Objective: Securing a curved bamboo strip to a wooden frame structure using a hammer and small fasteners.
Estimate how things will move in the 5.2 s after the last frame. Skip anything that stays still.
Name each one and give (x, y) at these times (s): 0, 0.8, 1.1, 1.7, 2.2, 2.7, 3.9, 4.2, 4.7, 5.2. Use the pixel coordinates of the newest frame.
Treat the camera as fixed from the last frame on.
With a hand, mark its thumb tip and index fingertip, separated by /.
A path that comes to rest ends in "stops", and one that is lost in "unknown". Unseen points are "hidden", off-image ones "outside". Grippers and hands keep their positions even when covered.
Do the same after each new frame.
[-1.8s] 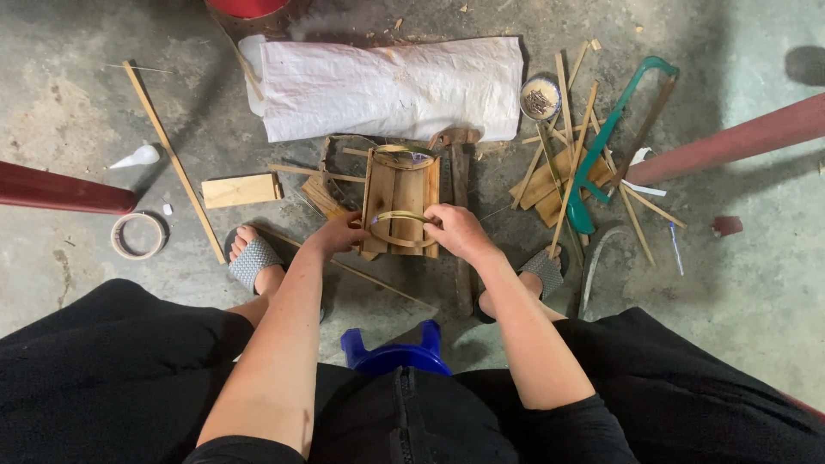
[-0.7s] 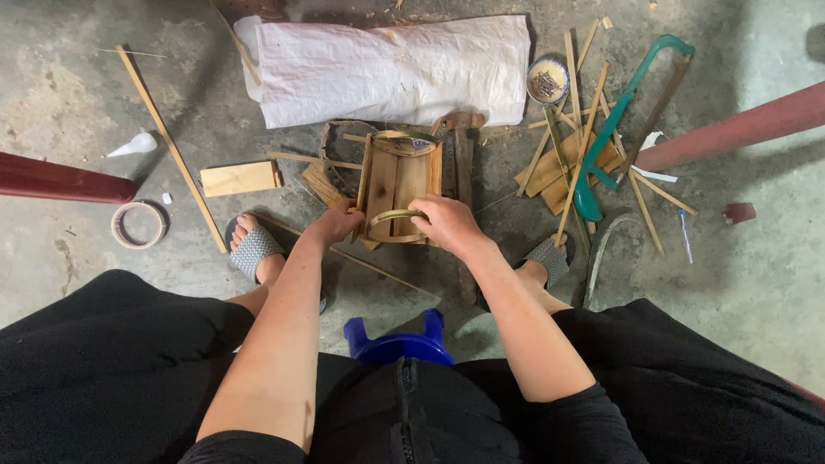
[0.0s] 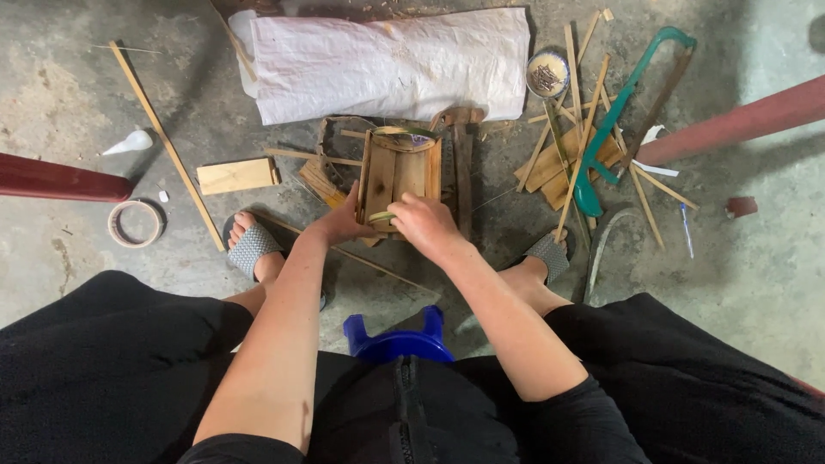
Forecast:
wooden frame with bamboo hoops: (400, 182) (400, 185) (400, 186) (393, 181) (407, 165) (412, 124) outside outside outside (362, 3)
left hand: (383, 238)/(364, 183) (376, 224)/(361, 193) (376, 222)/(364, 196) (376, 222)/(369, 196) (382, 214)/(379, 177) (361, 173)/(366, 120) (375, 36)/(374, 14) (378, 54)/(370, 36) (370, 70)/(366, 54) (369, 72)/(366, 57)
right hand: (393, 222)/(399, 220) (445, 188)/(453, 185) (425, 203)/(436, 212) (406, 217)/(424, 199) (416, 214)/(431, 196) (408, 183)/(429, 167) (420, 34)/(430, 8) (413, 32)/(424, 3) (396, 43)/(419, 8) (425, 89)/(447, 62)

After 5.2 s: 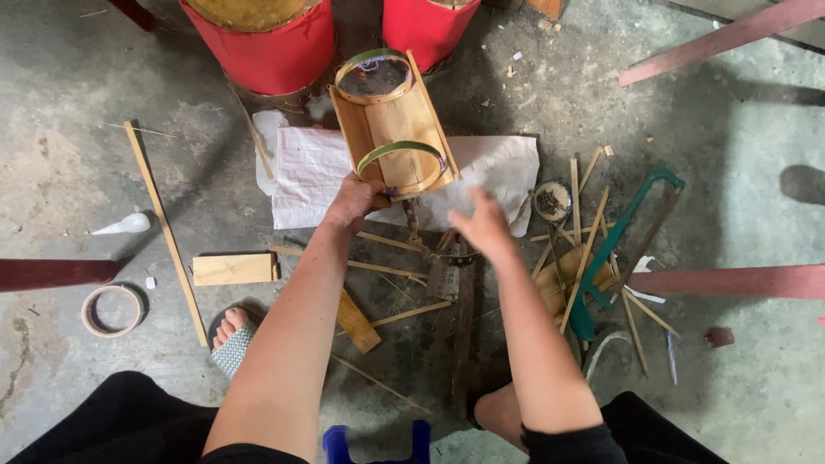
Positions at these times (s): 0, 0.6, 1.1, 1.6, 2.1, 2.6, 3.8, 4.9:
curved patterned bark strip: (415, 236) (424, 238) (453, 223) (535, 135) (508, 154) stops
left hand: (389, 191)/(387, 173) (388, 187)/(385, 172) (384, 184)/(377, 168) (384, 187)/(381, 171) (389, 192)/(387, 169) (395, 188)/(387, 167) (387, 192)/(386, 168) (387, 207)/(385, 169)
right hand: (443, 218)/(466, 191) (433, 269)/(436, 261) (470, 260)/(468, 254) (510, 184)/(522, 153) (436, 167)/(435, 147) (437, 165)/(432, 148) (435, 177)/(439, 163) (437, 159)/(441, 162)

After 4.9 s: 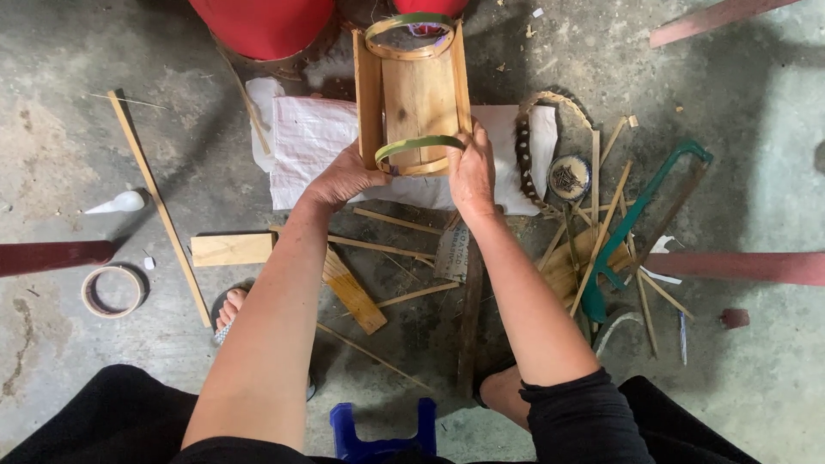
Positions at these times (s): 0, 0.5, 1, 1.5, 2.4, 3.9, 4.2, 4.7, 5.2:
wooden frame with bamboo hoops: (412, 98) (392, 100) stops
left hand: (392, 187)/(391, 146) (387, 178)/(349, 124) (414, 197)/(411, 189) (388, 181)/(392, 182) (394, 206)/(402, 175) (397, 175)/(402, 175) (401, 172)/(404, 175) stops
right hand: (447, 135)/(451, 138) (425, 144)/(438, 140) (422, 143)/(438, 137) (423, 144)/(439, 138) (420, 145)/(437, 136) (512, 201)/(515, 188) (585, 204)/(580, 202) (563, 185)/(576, 178) (566, 179)/(569, 180)

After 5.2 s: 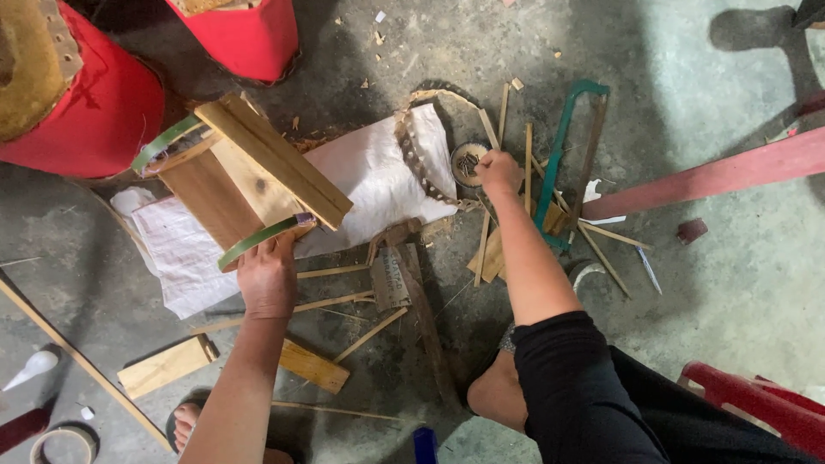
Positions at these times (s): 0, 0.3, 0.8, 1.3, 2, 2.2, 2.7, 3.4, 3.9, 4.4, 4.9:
right hand: (475, 166)/(479, 165) (474, 165)/(477, 164) (477, 168)/(481, 166) (487, 164)/(489, 160) (482, 163)/(477, 163) (481, 163)/(481, 159) (474, 168)/(477, 174) (472, 168)/(470, 168) (468, 169)/(471, 174) (470, 169)/(472, 173) (451, 178)/(453, 173)

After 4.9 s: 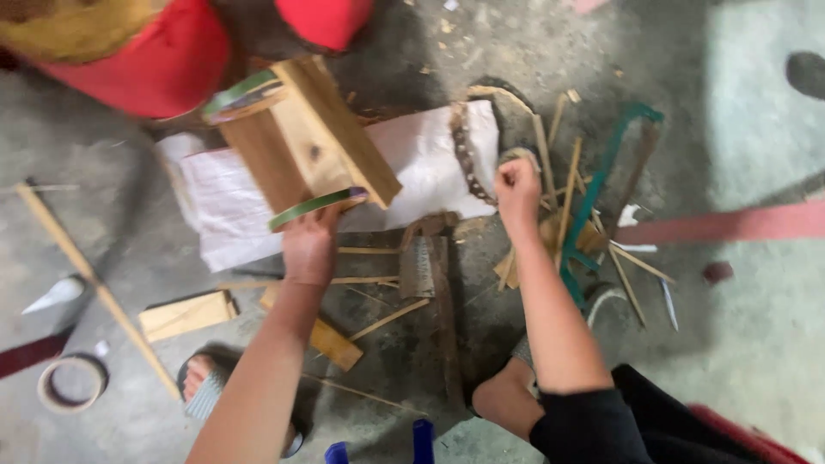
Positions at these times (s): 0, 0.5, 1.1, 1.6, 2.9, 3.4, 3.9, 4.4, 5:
claw hammer: (445, 296) (445, 296) (445, 296) (445, 296) (445, 296) (445, 296) (445, 296) (441, 304) (408, 304)
small nail: (504, 177) (345, 222) (349, 204) (342, 206) (344, 212) (354, 212) hidden hidden hidden
left hand: (333, 211)/(340, 206) (335, 212)/(336, 213) (327, 212)/(327, 190) (334, 208)/(336, 207) stops
right hand: (500, 177)/(504, 172) (346, 228)/(343, 225) (353, 208)/(346, 204) (351, 207)/(341, 205) (345, 212)/(341, 212) (359, 220)/(355, 213) (422, 263)/(437, 249) (430, 291)/(451, 262) (375, 297)/(397, 273)

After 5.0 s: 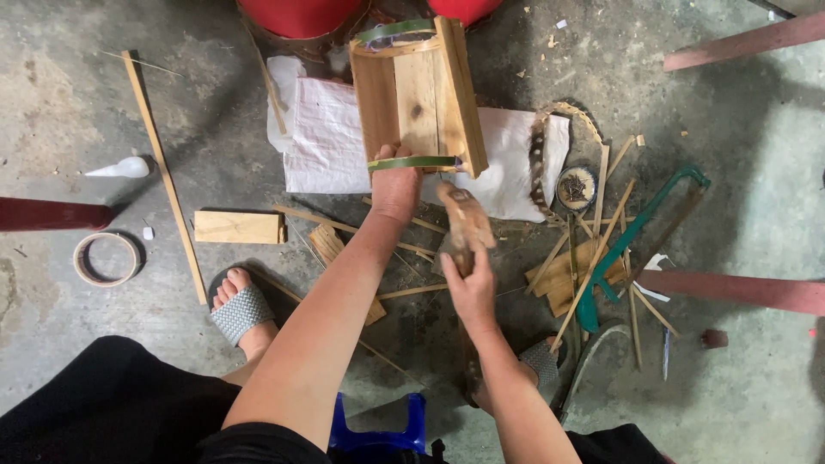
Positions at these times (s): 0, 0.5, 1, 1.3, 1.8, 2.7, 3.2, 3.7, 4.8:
claw hammer: (469, 271) (452, 252) (450, 251) (450, 251) (448, 252) (452, 244) (452, 245) (452, 247) (446, 240)
right hand: (436, 257)/(460, 242) (431, 233)/(451, 220) (428, 231)/(452, 214) (429, 233)/(450, 219) (430, 232)/(445, 220) (433, 225)/(454, 204) (434, 226)/(452, 207) (433, 227)/(451, 218) (427, 224)/(447, 206)

